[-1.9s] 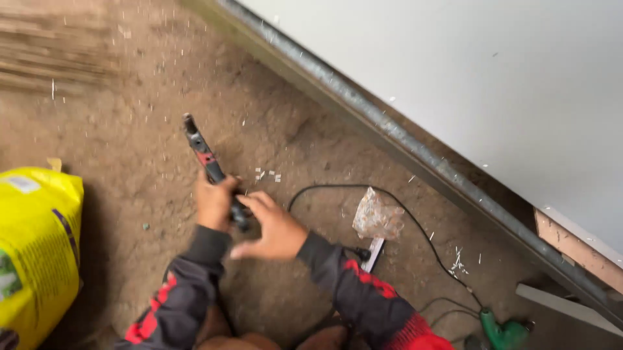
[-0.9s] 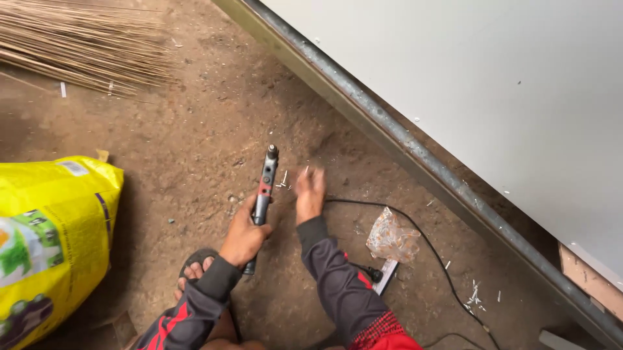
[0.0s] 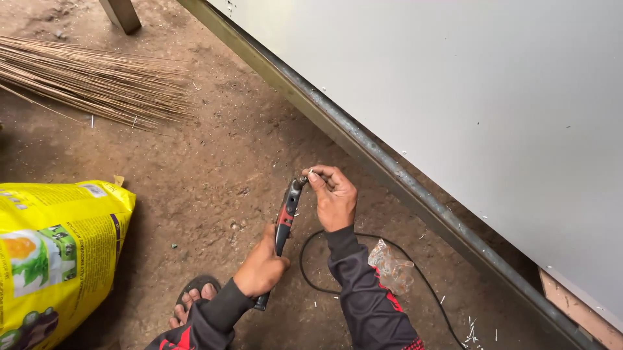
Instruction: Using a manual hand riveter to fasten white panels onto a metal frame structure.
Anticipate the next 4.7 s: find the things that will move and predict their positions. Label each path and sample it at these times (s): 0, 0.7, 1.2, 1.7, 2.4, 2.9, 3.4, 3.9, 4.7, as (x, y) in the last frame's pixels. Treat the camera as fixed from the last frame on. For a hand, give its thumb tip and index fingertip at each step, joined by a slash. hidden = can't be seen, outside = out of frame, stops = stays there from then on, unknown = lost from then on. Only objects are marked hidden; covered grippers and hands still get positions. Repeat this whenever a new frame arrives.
black and red hand riveter: (284, 226) (286, 226) (283, 213) (246, 199) outside outside outside outside outside
small silver blind rivet: (311, 172) (313, 173) (297, 155) (206, 128) outside hidden hidden hidden hidden
left hand: (282, 262)/(281, 227) (285, 262)/(288, 233) (281, 255)/(291, 226) (256, 212)/(225, 152) outside outside outside (96, 10)/outside outside
right hand: (311, 178)/(312, 171) (312, 178)/(313, 170) (276, 251)/(271, 215) (246, 272)/(235, 224) (279, 220)/(282, 186) (164, 108)/(237, 10) (194, 67)/(218, 37) (225, 24)/(224, 28) (217, 3)/(210, 7)

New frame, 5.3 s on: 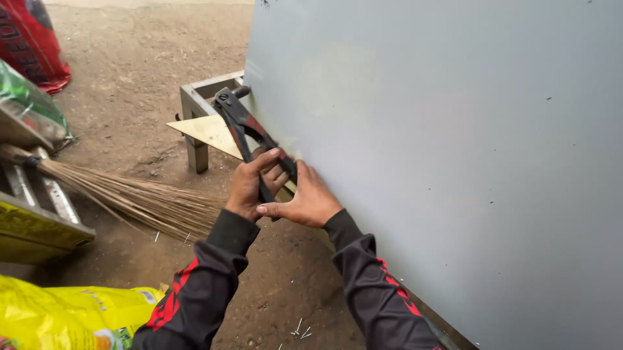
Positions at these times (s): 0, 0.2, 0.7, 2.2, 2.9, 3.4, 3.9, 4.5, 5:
black and red hand riveter: (249, 139) (250, 139) (222, 233) (272, 255) (295, 302) (299, 307) (293, 291) (250, 231) (245, 96)
small silver blind rivet: hidden hidden hidden (299, 305) (331, 252) (330, 255) (315, 232) (285, 131) (251, 14)
left hand: (276, 153)/(265, 154) (273, 144)/(271, 146) (247, 237)/(230, 229) (278, 287)/(287, 261) (292, 341)/(287, 289) (295, 342)/(290, 291) (288, 329)/(306, 277) (265, 209)/(264, 210) (243, 65)/(236, 53)
right hand: (254, 209)/(292, 164) (266, 207)/(290, 176) (268, 299)/(267, 266) (286, 308)/(280, 302) (336, 251)/(335, 246) (334, 251)/(327, 250) (289, 313)/(309, 274) (223, 338)/(277, 248) (308, 342)/(314, 311)

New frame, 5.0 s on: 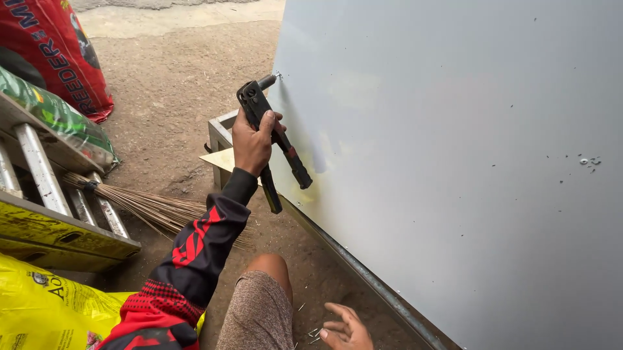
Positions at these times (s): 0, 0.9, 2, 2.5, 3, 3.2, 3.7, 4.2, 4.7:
black and red hand riveter: (273, 136) (269, 128) (276, 125) (265, 128) (266, 137) (276, 161) (270, 292) (263, 316) (290, 293)
small silver blind rivet: (277, 76) hidden hidden hidden (280, 93) stops
left hand: (271, 114)/(266, 104) (299, 133)/(290, 150) (306, 123)/(297, 134) (287, 152)/(258, 123) (295, 129)/(290, 151) (289, 168)/(281, 160) (271, 307)/(275, 287) (265, 340)/(270, 303) (293, 311)/(297, 279)
right hand: (324, 334)/(329, 308) (280, 185)/(290, 172) (293, 186)/(297, 159) (293, 161)/(286, 156) (287, 196)/(297, 181) (296, 222)/(305, 200) (323, 304)/(323, 290) (302, 312)/(303, 307) (293, 337)/(286, 330)

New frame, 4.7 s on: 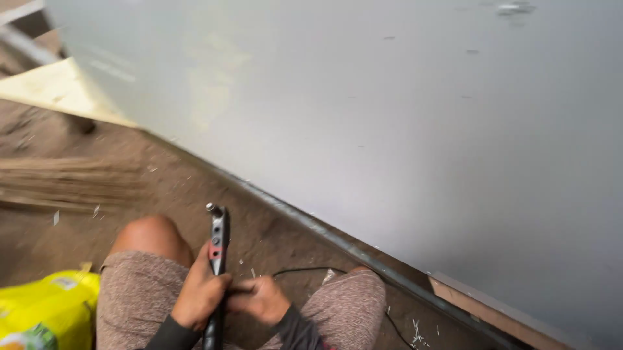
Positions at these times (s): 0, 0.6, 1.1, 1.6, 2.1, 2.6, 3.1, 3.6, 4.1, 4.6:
black and red hand riveter: (217, 261) (268, 269) (267, 263) (270, 247) (170, 205) hidden hidden hidden hidden hidden
small silver blind rivet: hidden (297, 221) (291, 216) (224, 190) (142, 107) hidden hidden hidden hidden hidden
left hand: (224, 281)/(224, 241) (261, 301)/(272, 249) (258, 298)/(276, 247) (264, 282)/(264, 228) (172, 224)/(162, 187) unknown
right hand: (234, 304)/(225, 298) (298, 222)/(294, 217) (287, 256)/(310, 204) (243, 298)/(241, 261) (222, 229)/(226, 218) unknown

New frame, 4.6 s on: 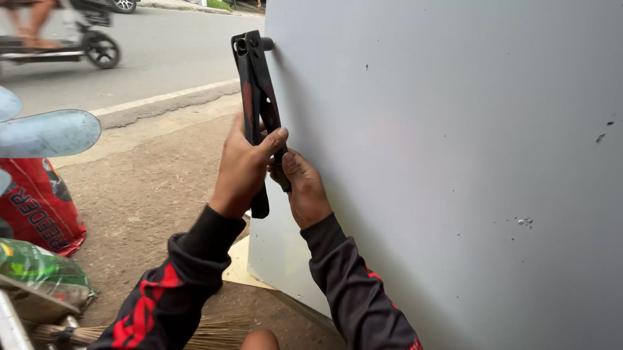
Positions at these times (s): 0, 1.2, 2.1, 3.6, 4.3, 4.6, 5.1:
black and red hand riveter: (259, 112) (259, 121) (295, 349) outside outside outside outside
small silver blind rivet: hidden hidden hidden hidden (367, 338) (367, 346) (354, 313)
left hand: (293, 139)/(276, 119) (294, 140)/(284, 126) outside/(306, 334) outside/(333, 343) outside outside outside/(349, 340)
right hand: (286, 159)/(271, 156) (241, 205)/(267, 153) outside outside (368, 335)/(367, 340) (365, 339)/(365, 343) outside

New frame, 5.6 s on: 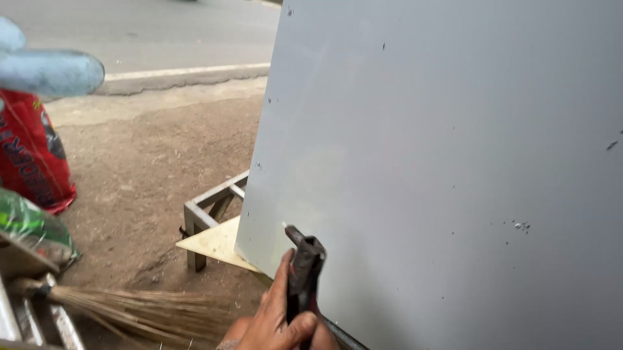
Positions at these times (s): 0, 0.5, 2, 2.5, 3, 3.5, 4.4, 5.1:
black and red hand riveter: (304, 287) (259, 36) (283, 10) (292, 17) (298, 20) (282, 7) (309, 15) (291, 33)
left hand: (310, 312)/(300, 254) (275, 4)/outside outside outside (332, 42)/(304, 53) (278, 33)/outside (337, 34)/(314, 49) (307, 53)/(285, 23)

